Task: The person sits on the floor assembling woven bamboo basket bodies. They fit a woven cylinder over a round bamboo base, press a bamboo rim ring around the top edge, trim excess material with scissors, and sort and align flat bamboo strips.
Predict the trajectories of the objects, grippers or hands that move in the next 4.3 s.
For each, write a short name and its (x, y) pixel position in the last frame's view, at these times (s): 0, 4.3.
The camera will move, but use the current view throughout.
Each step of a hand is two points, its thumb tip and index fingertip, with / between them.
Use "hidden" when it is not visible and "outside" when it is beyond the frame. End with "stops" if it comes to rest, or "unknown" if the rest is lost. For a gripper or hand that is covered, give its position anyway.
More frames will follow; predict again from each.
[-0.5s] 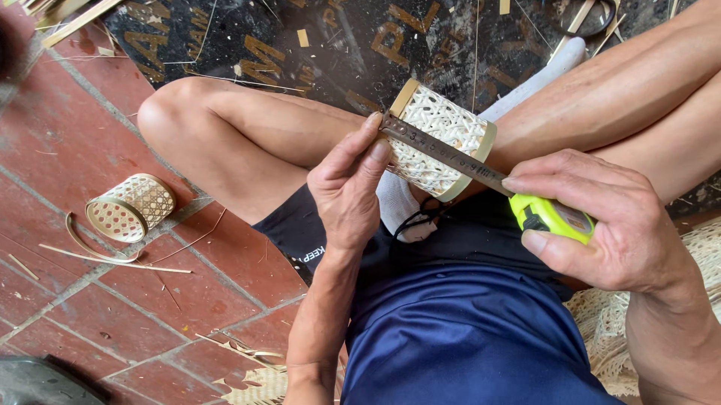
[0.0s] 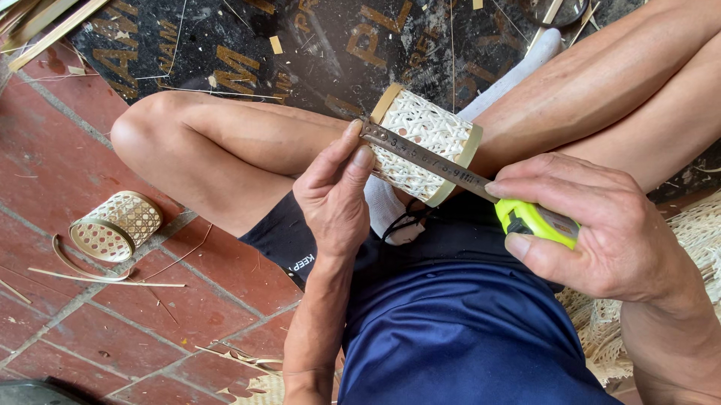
neon yellow tape measure: (537, 223) outside
left hand: (365, 156)/(354, 127) outside
right hand: (517, 238)/(501, 189) (632, 296)/(658, 302)

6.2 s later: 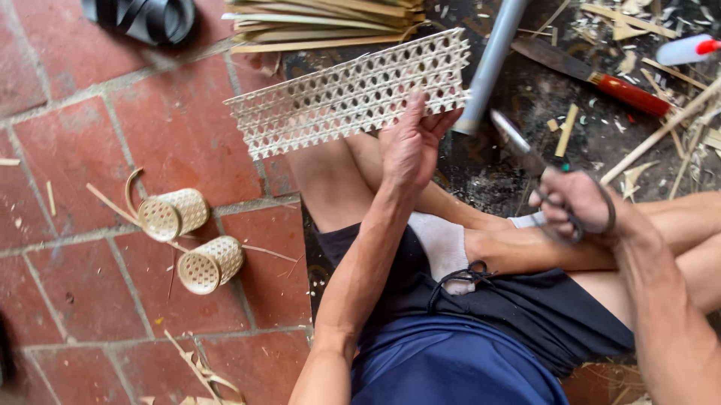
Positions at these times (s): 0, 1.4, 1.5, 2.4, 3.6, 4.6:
woven bamboo lattice piece: (349, 96) (384, 136) (386, 134) (561, 183) (489, 246) (440, 192)
large black scissors: (546, 180) (512, 158) (513, 156) (653, 150) stops
left hand: (414, 96)/(423, 86) (458, 143)/(466, 130) (461, 142)/(473, 135) (458, 147)/(478, 129) (470, 256)/(486, 238) (432, 230)/(433, 216)
right hand: (546, 177)/(544, 205) (483, 187)/(488, 179) (488, 190)/(487, 177) (611, 180)/(630, 136) (510, 226)/(504, 235) (460, 229)/(457, 220)

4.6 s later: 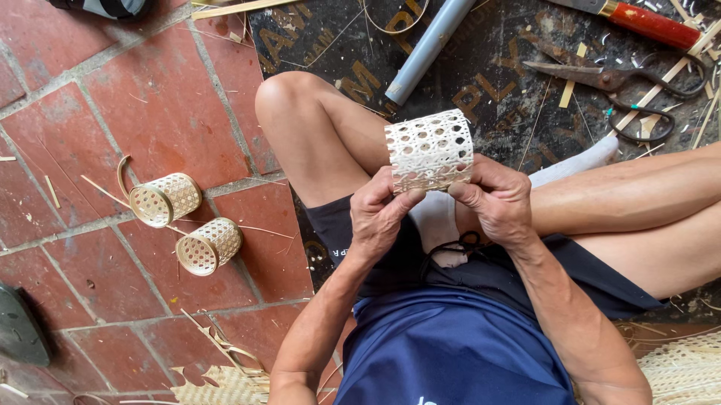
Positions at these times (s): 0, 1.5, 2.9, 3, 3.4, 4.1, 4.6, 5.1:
woven bamboo lattice piece: (429, 152) (313, 57) (377, 55) (402, 63) (416, 60) (460, 74) (450, 53) (475, 11)
thin bamboo rim ring: (395, 8) (395, 8) (494, 12) (507, 26) (534, 46) (497, 98) (508, 29) outside
left hand: (421, 194)/(422, 179) (290, 110)/(294, 77) (347, 89)/(357, 73) (365, 91)/(379, 77) (380, 86)/(395, 72) (426, 83)/(441, 82) (417, 66)/(430, 63) (440, 34)/(453, 24)
right hand: (453, 190)/(449, 181) (462, 75)/(455, 58) outside/(544, 16) (580, 9)/(554, 26) (573, 37)/(557, 49) (542, 65)/(522, 52) (533, 65)/(523, 49) outside

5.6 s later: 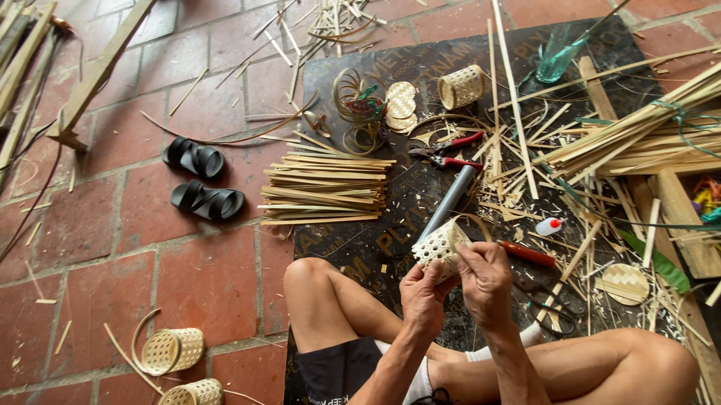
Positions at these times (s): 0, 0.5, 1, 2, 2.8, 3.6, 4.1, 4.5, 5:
woven bamboo lattice piece: (442, 249) (443, 254) (444, 255) (459, 270) (452, 281) (454, 285) stops
thin bamboo rim ring: (471, 236) (472, 235) (503, 230) (475, 269) (453, 279) (454, 283) stops
left hand: (433, 263)/(441, 256) (435, 265)/(442, 259) (430, 264)/(437, 260) (439, 269)/(447, 265) (433, 278)/(437, 266) (439, 262)/(446, 263) stops
right hand: (454, 258)/(457, 243) (454, 258)/(459, 243) (506, 244)/(511, 237) (486, 250)/(490, 241) (467, 266)/(465, 253) (457, 268)/(460, 259) (459, 264)/(456, 267) (456, 268)/(455, 261) (455, 272)/(454, 264)

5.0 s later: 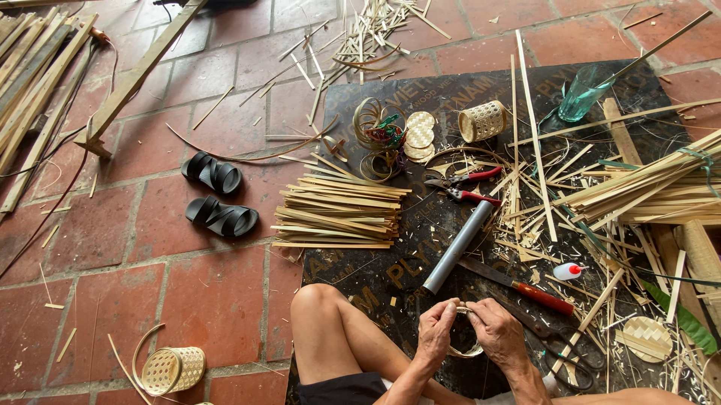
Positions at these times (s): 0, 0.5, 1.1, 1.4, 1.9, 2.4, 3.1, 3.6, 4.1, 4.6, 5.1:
woven bamboo lattice piece: (464, 332) (459, 331) (453, 335) (453, 334) (456, 334) (472, 324) (494, 366) (498, 363) (517, 300) (496, 326) (487, 340)
thin bamboo rim ring: (464, 330) (459, 330) (453, 334) (453, 333) (456, 333) (473, 322) (490, 331) (490, 319) (484, 278) (417, 278) (383, 162)
left hand: (453, 305)/(460, 301) (442, 315)/(453, 300) (435, 333)/(429, 300) (441, 374)/(461, 334) (443, 361)/(445, 363) (458, 347)/(471, 347) (459, 334)/(470, 312) (454, 332)/(466, 312) (471, 317)/(467, 289) (415, 288)/(415, 276) (394, 178)/(387, 171)
right hand: (469, 315)/(467, 305) (479, 333)/(479, 296) (461, 338)/(466, 309) (459, 358)/(458, 351) (472, 359)/(466, 366) (487, 355)/(485, 353) (518, 330)/(506, 307) (530, 330)/(525, 304) (585, 343)/(555, 317) (489, 342)/(495, 354) (501, 346)/(505, 340)

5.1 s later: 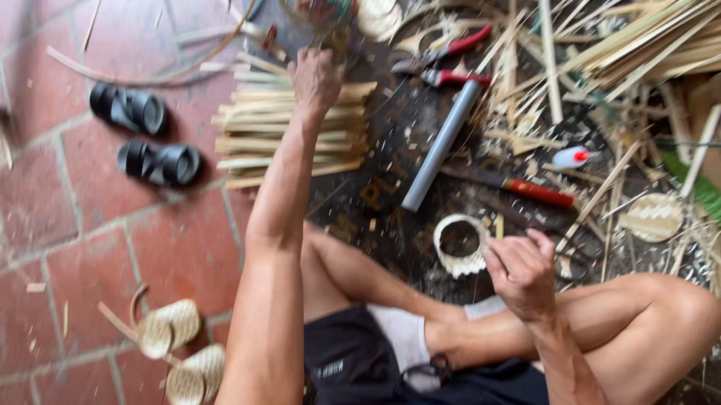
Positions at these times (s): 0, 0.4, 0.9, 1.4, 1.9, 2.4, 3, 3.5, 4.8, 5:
bamboo rim ring: hidden hidden hidden hidden hidden (490, 235) (545, 267) (509, 269) (477, 272) (471, 267)
yellow clothespin: hidden hidden hidden (482, 266) (502, 281) (626, 221) (607, 217) (611, 228) stops
left hand: (343, 66)/(332, 58) (366, 80)/(363, 86) (379, 101)/(375, 104) (501, 226)/(507, 233) (530, 241)/(542, 243) (462, 251)/(474, 239) (503, 273)/(521, 261) (467, 243)/(485, 245) (443, 268)/(448, 262) (444, 258)/(445, 251)
right hand: (483, 250)/(487, 243) (473, 249)/(476, 244) (493, 238)/(498, 229) (483, 293)/(477, 245) (538, 273)/(518, 259) (619, 218)/(636, 208) (626, 215)/(651, 201) (561, 265)/(541, 247) (518, 267)/(510, 259) (497, 266)/(501, 253)

